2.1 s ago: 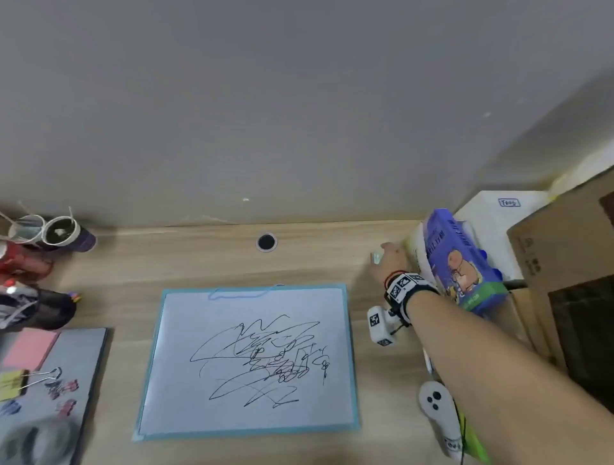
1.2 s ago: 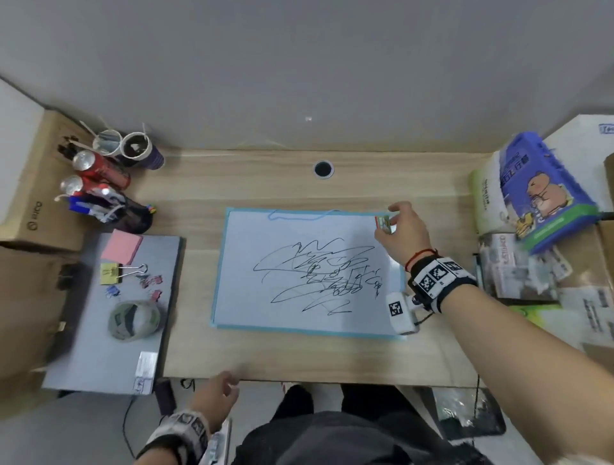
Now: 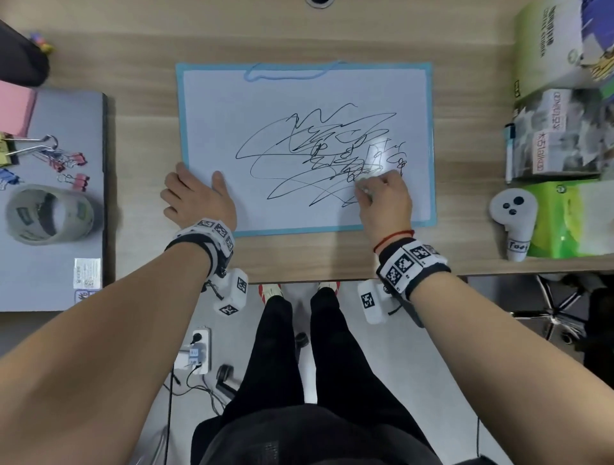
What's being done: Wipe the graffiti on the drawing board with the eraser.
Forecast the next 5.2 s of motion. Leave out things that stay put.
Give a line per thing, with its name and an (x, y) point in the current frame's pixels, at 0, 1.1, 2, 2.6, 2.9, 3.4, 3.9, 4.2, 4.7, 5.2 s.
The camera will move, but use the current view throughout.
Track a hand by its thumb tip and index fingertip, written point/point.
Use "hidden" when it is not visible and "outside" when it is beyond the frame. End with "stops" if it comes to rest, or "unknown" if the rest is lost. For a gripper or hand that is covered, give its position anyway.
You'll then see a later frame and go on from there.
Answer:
small green eraser: (366, 181) (325, 181) (381, 164) (398, 130) (370, 143) (356, 126) (384, 109) (344, 126) (383, 145) (366, 100)
right hand: (362, 189)/(362, 184) (324, 192)/(330, 198) (382, 169)/(385, 176) (398, 135)/(397, 142) (370, 145)/(373, 153) (352, 130)/(363, 137) (381, 114)/(382, 118) (356, 136)/(363, 139) (386, 152)/(388, 158) (365, 104)/(363, 113)

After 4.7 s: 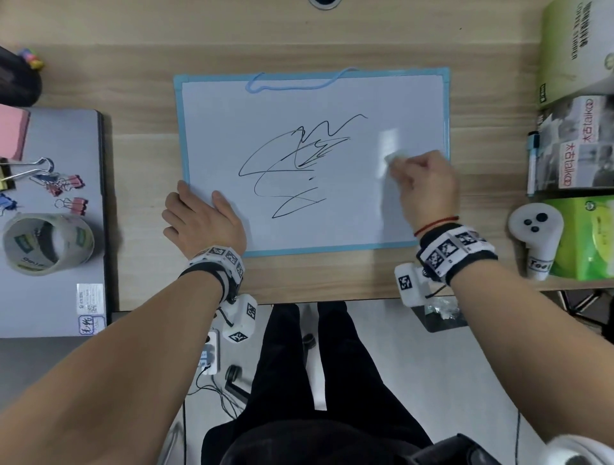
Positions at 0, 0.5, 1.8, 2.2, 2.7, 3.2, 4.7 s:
small green eraser: (394, 159) (377, 111) (327, 159) (312, 159) (276, 161) (250, 161) (284, 150)
right hand: (398, 167)/(399, 173) (375, 116)/(372, 124) (328, 164)/(341, 167) (314, 166)/(319, 169) (279, 167)/(286, 168) (252, 167)/(264, 168) (287, 159)/(300, 161)

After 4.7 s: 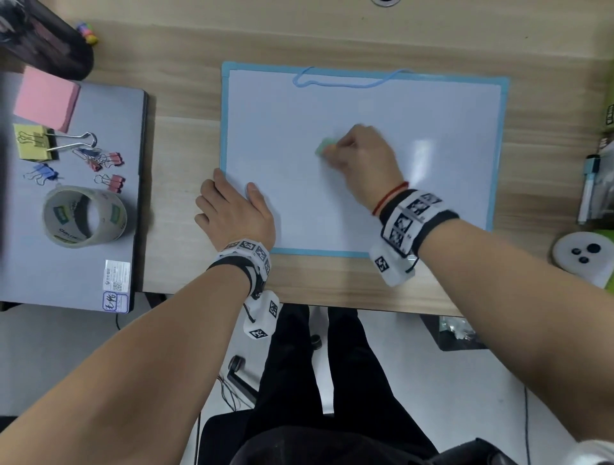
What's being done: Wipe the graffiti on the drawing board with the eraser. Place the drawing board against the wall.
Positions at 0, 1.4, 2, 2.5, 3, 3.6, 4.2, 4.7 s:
small green eraser: (325, 148) (412, 214) (459, 214) (481, 183) (514, 119) outside outside outside
blue-framed white drawing board: (361, 162) (361, 162) (351, 169) (373, 154) (411, 86) outside outside outside
left hand: (247, 186)/(216, 178) (245, 187)/(215, 178) (247, 186)/(219, 177) (264, 157)/(218, 163) (300, 49)/(225, 98) outside outside outside
right hand: (327, 157)/(339, 162) (414, 223)/(413, 224) (453, 220)/(455, 216) (471, 185)/(486, 177) (501, 118)/(519, 123) outside outside outside

